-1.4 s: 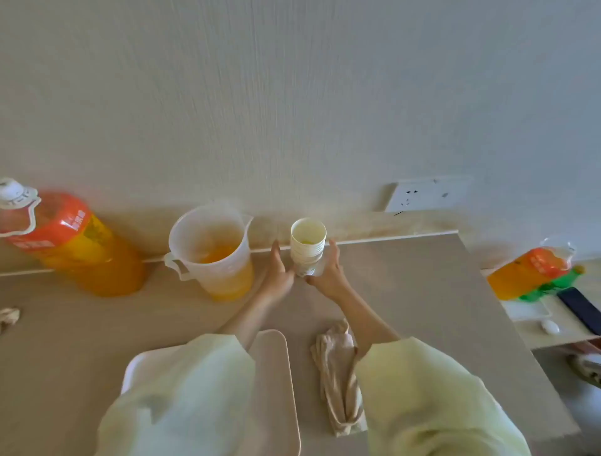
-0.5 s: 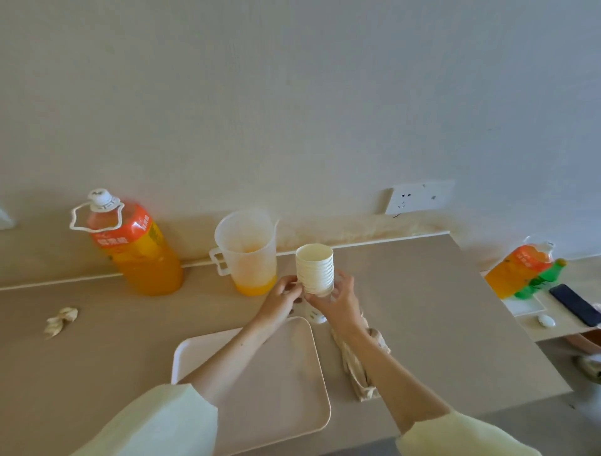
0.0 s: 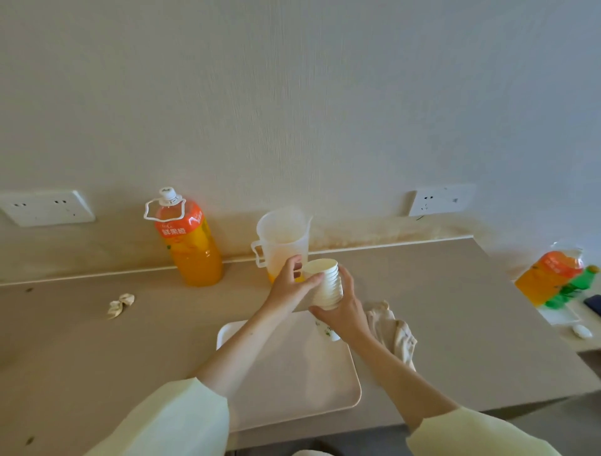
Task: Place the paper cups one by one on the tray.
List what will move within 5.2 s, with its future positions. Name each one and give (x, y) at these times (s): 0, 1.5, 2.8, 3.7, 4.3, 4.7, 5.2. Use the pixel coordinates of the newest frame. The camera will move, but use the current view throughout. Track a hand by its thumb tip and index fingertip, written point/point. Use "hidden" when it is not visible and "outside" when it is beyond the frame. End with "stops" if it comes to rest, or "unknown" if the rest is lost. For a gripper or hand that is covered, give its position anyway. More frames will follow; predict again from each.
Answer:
stack of white paper cups: (325, 291) (374, 318) (348, 311) (354, 330) (353, 332) (355, 331) (336, 325)
left hand: (323, 272)/(304, 256) (335, 324)/(318, 294) (357, 294)/(329, 265) (301, 327)/(282, 291) (305, 325)/(291, 298) (306, 325)/(293, 297) (347, 325)/(332, 293)
right hand: (309, 309)/(336, 266) (359, 327)/(390, 296) (332, 328)/(358, 289) (340, 348)/(370, 308) (340, 351)/(367, 309) (341, 350)/(371, 312) (324, 345)/(344, 308)

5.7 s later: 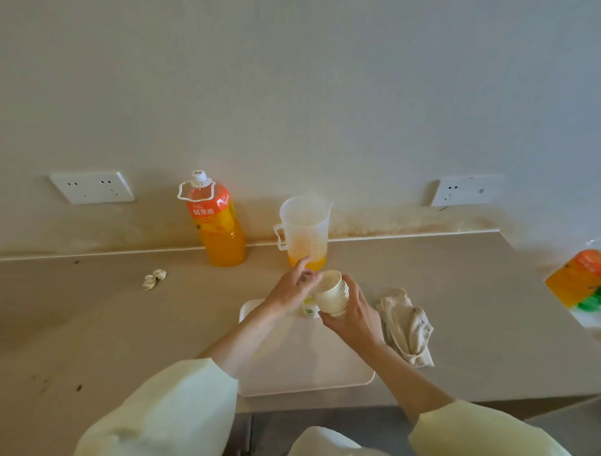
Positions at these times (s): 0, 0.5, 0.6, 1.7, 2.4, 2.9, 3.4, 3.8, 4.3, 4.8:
stack of white paper cups: (332, 293) (331, 294) (334, 303) (341, 313) (340, 315) (340, 315) (331, 311) (323, 313) (313, 320) (312, 319)
white paper cup with green print: hidden hidden (318, 271) (283, 298) stops
white paper cup with green print: hidden hidden hidden hidden hidden hidden hidden hidden (237, 286) (249, 305)
left hand: (326, 276)/(315, 257) (334, 283)/(325, 270) (320, 265)/(309, 253) (293, 308)/(274, 286) (293, 307)/(274, 285) (297, 304)/(268, 283) (342, 305)/(329, 292) (330, 302)/(319, 292) (248, 280)/(218, 267) (260, 312)/(242, 288)
right hand: (319, 313)/(339, 277) (319, 314)/(340, 277) (321, 318)/(342, 281) (330, 332)/(354, 295) (330, 332)/(356, 295) (330, 333)/(355, 296) (320, 331)/(341, 291) (312, 332)/(331, 294) (304, 341)/(324, 298) (302, 341)/(324, 297)

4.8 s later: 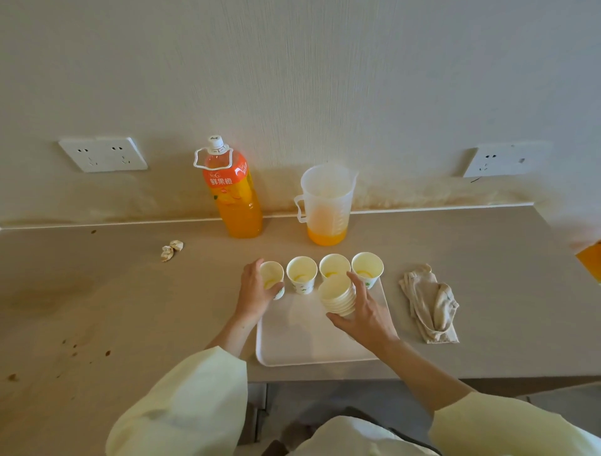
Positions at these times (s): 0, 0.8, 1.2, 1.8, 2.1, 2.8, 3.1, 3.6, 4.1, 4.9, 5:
stack of white paper cups: (337, 294) (341, 294) (341, 295) (330, 300) (314, 305) (307, 308) (314, 309) (315, 308) (315, 310) (320, 307) (321, 307)
white paper cup with green print: hidden hidden hidden hidden hidden hidden (273, 294) (269, 308) stops
left hand: (282, 285)/(263, 261) (283, 284)/(268, 259) (280, 284)/(266, 259) (301, 284)/(293, 277) (318, 309)/(305, 289) (313, 301)/(306, 303) (278, 290)/(275, 299) (285, 316)/(250, 289) (282, 318)/(254, 288) (325, 305)/(303, 277) (337, 311)/(312, 279)
right hand: (327, 316)/(349, 273) (331, 313)/(355, 273) (331, 313)/(355, 273) (320, 319)/(341, 283) (308, 320)/(325, 291) (298, 328)/(312, 291) (307, 329)/(322, 286) (306, 327)/(323, 287) (306, 329)/(322, 289) (308, 325)/(327, 292) (314, 324)/(329, 291)

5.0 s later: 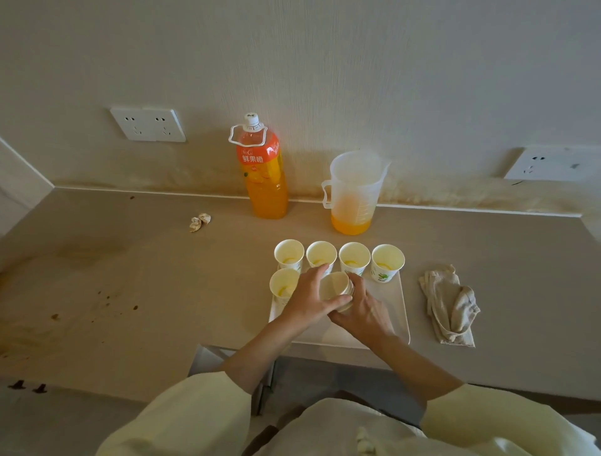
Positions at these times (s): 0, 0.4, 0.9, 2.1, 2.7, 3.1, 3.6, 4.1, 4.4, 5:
stack of white paper cups: (336, 291) (346, 291) (347, 289) (373, 293) (368, 294) (367, 294) (366, 293) (375, 293) stops
left hand: (352, 296)/(330, 263) (361, 291)/(339, 268) (359, 279)/(333, 263) (340, 302)/(319, 253) (336, 297)/(314, 253) (335, 297)/(316, 254) (342, 287)/(328, 262) (385, 299)/(375, 288) (395, 296)/(378, 288) (398, 287)/(367, 277)
right hand: (327, 306)/(346, 276) (336, 308)/(356, 277) (335, 305)/(352, 274) (359, 307)/(385, 278) (354, 306)/(379, 277) (353, 306)/(379, 276) (352, 305)/(379, 276) (363, 306)/(388, 280) (366, 304)/(390, 279) (362, 303)/(380, 276)

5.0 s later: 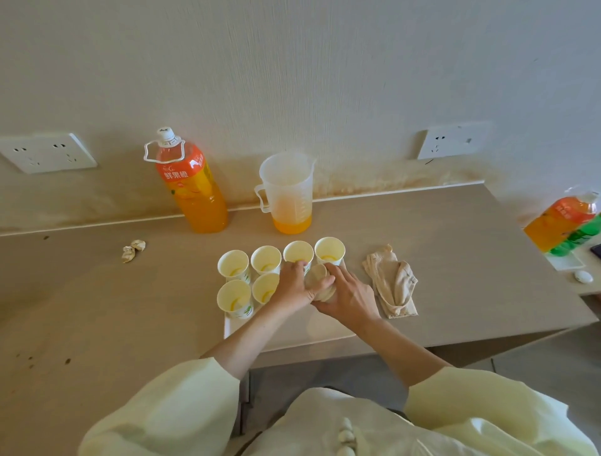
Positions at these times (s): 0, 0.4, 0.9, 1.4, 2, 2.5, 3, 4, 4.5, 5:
stack of white paper cups: (321, 283) (328, 289) (350, 281) (344, 282) (342, 281) (341, 282) (347, 284) (377, 280) stops
white paper cup with green print: hidden (318, 274) (303, 279) stops
left hand: (338, 277)/(312, 272) (321, 260)/(306, 263) (315, 289)/(293, 249) (316, 299)/(294, 248) (316, 300)/(298, 251) (318, 288)/(308, 261) (361, 295)/(343, 267) (350, 296)/(332, 246) (352, 293)/(336, 248) (346, 293)/(334, 254)
right hand: (310, 299)/(322, 269) (317, 304)/(332, 267) (338, 293)/(360, 267) (331, 295)/(353, 268) (329, 294)/(351, 266) (328, 296)/(351, 269) (339, 305)/(355, 271) (360, 288)/(389, 265) (360, 288)/(388, 265) (359, 293)/(386, 269)

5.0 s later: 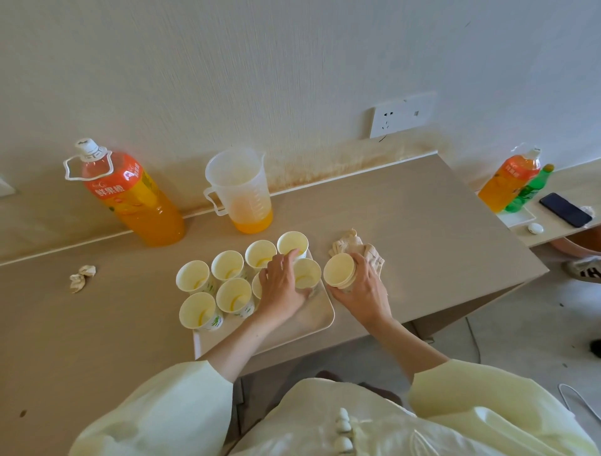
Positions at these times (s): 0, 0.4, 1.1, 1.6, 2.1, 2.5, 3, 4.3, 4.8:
stack of white paper cups: (340, 272) (335, 277) (333, 293) (344, 293) (339, 297) (340, 296) (336, 291) (268, 290) (282, 280)
white paper cup with green print: hidden hidden (312, 276) (296, 305) (299, 312) (300, 312) (298, 310) hidden (288, 320)
left hand: (313, 286)/(296, 249) (347, 281)/(329, 255) (317, 271)/(297, 254) (305, 318)/(294, 273) (307, 330)/(300, 276) (308, 329)/(301, 275) (303, 320)/(292, 270) (275, 288)/(262, 281) (202, 285)/(197, 276)
right hand: (325, 285)/(350, 256) (323, 292)/(345, 259) (318, 305)/(340, 271) (330, 309)/(352, 274) (324, 311)/(349, 277) (323, 309)/(352, 276) (317, 307)/(345, 270) (258, 308)/(271, 260) (266, 297)/(290, 250)

